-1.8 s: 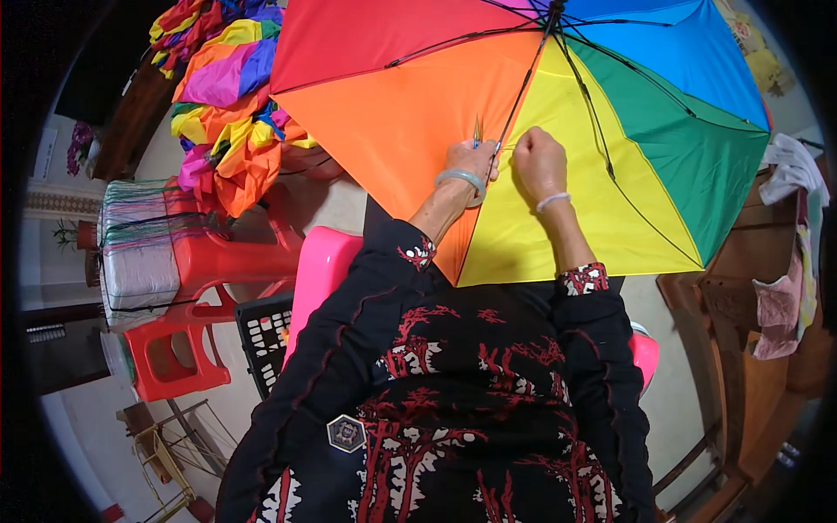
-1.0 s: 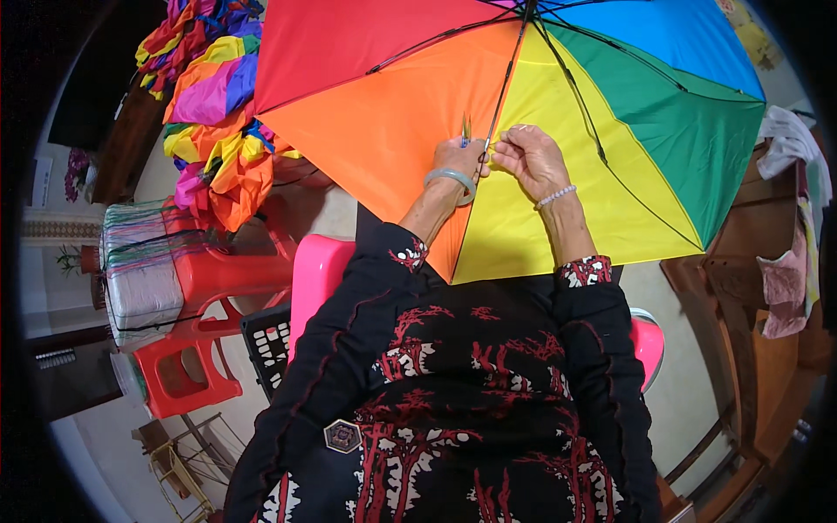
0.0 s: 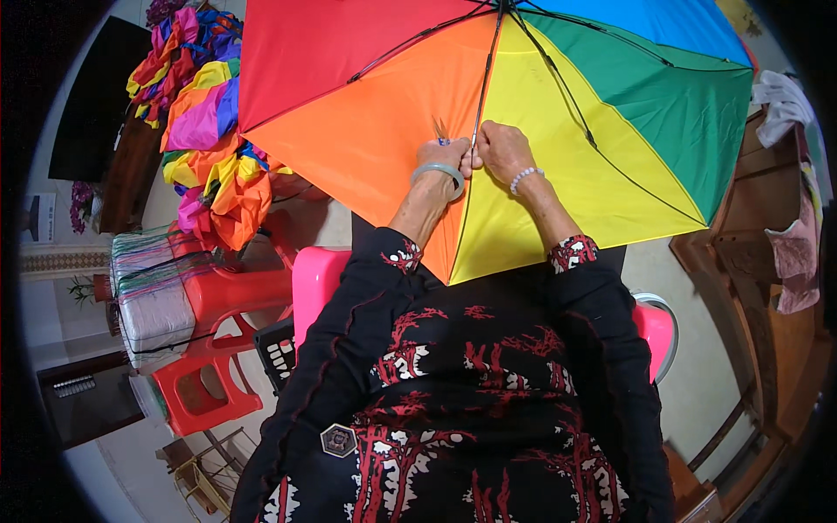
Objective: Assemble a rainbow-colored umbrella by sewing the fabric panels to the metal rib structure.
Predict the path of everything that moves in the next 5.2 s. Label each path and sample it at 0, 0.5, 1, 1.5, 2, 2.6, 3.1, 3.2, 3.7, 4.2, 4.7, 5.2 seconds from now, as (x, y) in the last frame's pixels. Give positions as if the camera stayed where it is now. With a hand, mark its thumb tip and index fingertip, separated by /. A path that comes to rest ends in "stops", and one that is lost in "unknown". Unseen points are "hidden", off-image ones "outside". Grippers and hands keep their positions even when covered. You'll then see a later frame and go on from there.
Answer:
blue-handled thread snips: (441, 132) (452, 134) (450, 136) (444, 136) (441, 135) (448, 133) (453, 131) (452, 130) (454, 131) (456, 133) (468, 131) (461, 128)
sewing needle with thread: hidden hidden hidden hidden hidden hidden (482, 137) (484, 144) (491, 134) (484, 134) (487, 119) (486, 121)
right hand: (483, 138)/(488, 141) (489, 142)/(495, 144) (487, 140)/(492, 146) (487, 146)/(492, 150) (486, 146)/(491, 153) (489, 134)/(493, 133) (491, 137)/(486, 139) (493, 139)/(490, 142) (503, 127)/(504, 134) (491, 126)/(492, 130) (491, 121)/(490, 123) (496, 113)/(492, 116)

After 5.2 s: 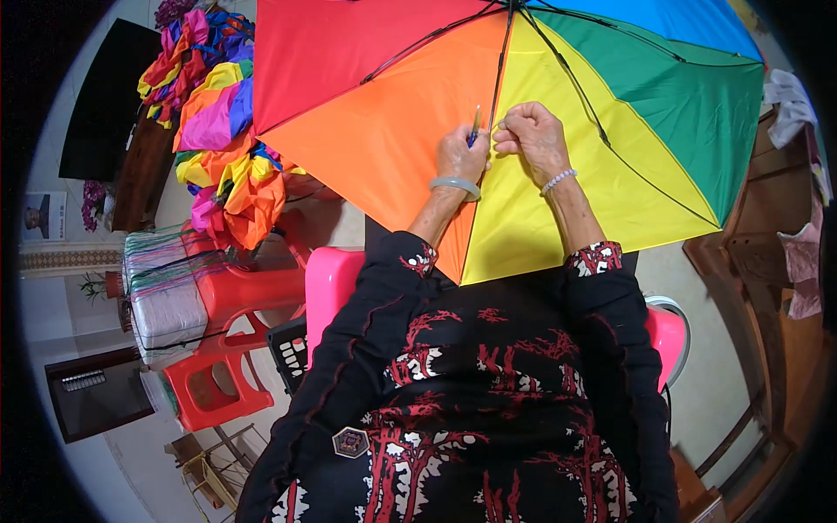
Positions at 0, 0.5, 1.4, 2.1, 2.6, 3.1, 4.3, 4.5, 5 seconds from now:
right hand: (509, 114)/(506, 117) (499, 134)/(499, 137) (503, 137)/(506, 141) (494, 137)/(491, 135) (495, 132)/(497, 140) (499, 130)/(500, 137) stops

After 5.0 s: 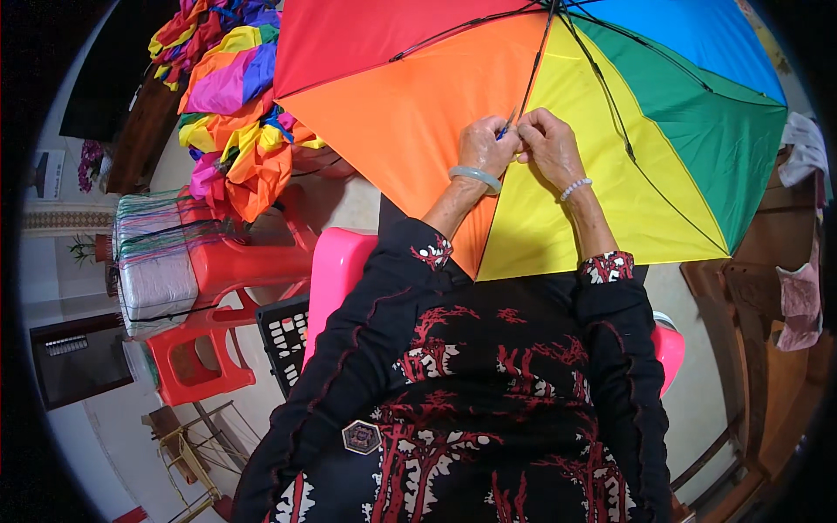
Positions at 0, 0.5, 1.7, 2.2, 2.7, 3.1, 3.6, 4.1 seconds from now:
blue-handled thread snips: (505, 127) (494, 119) (482, 123) (486, 123) (485, 122) (486, 122) (485, 123) (496, 135)
left hand: (515, 130)/(508, 138) (511, 129)/(512, 134) (504, 130)/(505, 134) (507, 133)/(507, 136) (508, 130)/(506, 133) (506, 129)/(506, 134) (504, 137)/(505, 141) (499, 156)/(486, 149)

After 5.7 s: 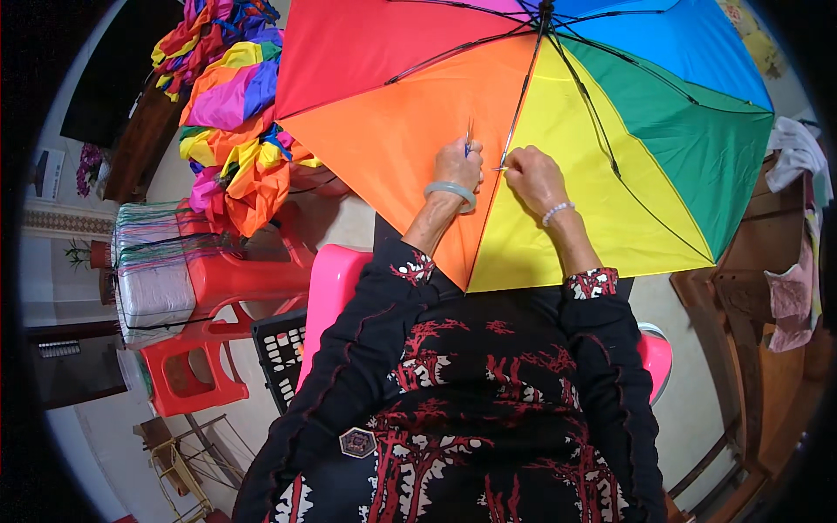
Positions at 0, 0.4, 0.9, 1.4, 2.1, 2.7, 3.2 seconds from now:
rainbow umbrella: (521, 112) (521, 113) (522, 114) (523, 109) (522, 105) (526, 89) (514, 64)
blue-handled thread snips: (468, 141) (476, 146) (478, 147) (460, 133) (463, 135) (471, 129) (458, 105)
left hand: (476, 151)/(482, 155) (481, 158)/(486, 162) (489, 156)/(487, 166) (476, 138)/(475, 147) (481, 137)/(480, 145) (491, 134)/(489, 145) (484, 104)/(480, 114)
right hand: (512, 161)/(515, 162) (504, 166)/(510, 173) (502, 167)/(507, 174) (505, 160)/(506, 155) (516, 162)/(520, 164) (508, 138)/(510, 142) (498, 109)/(504, 118)

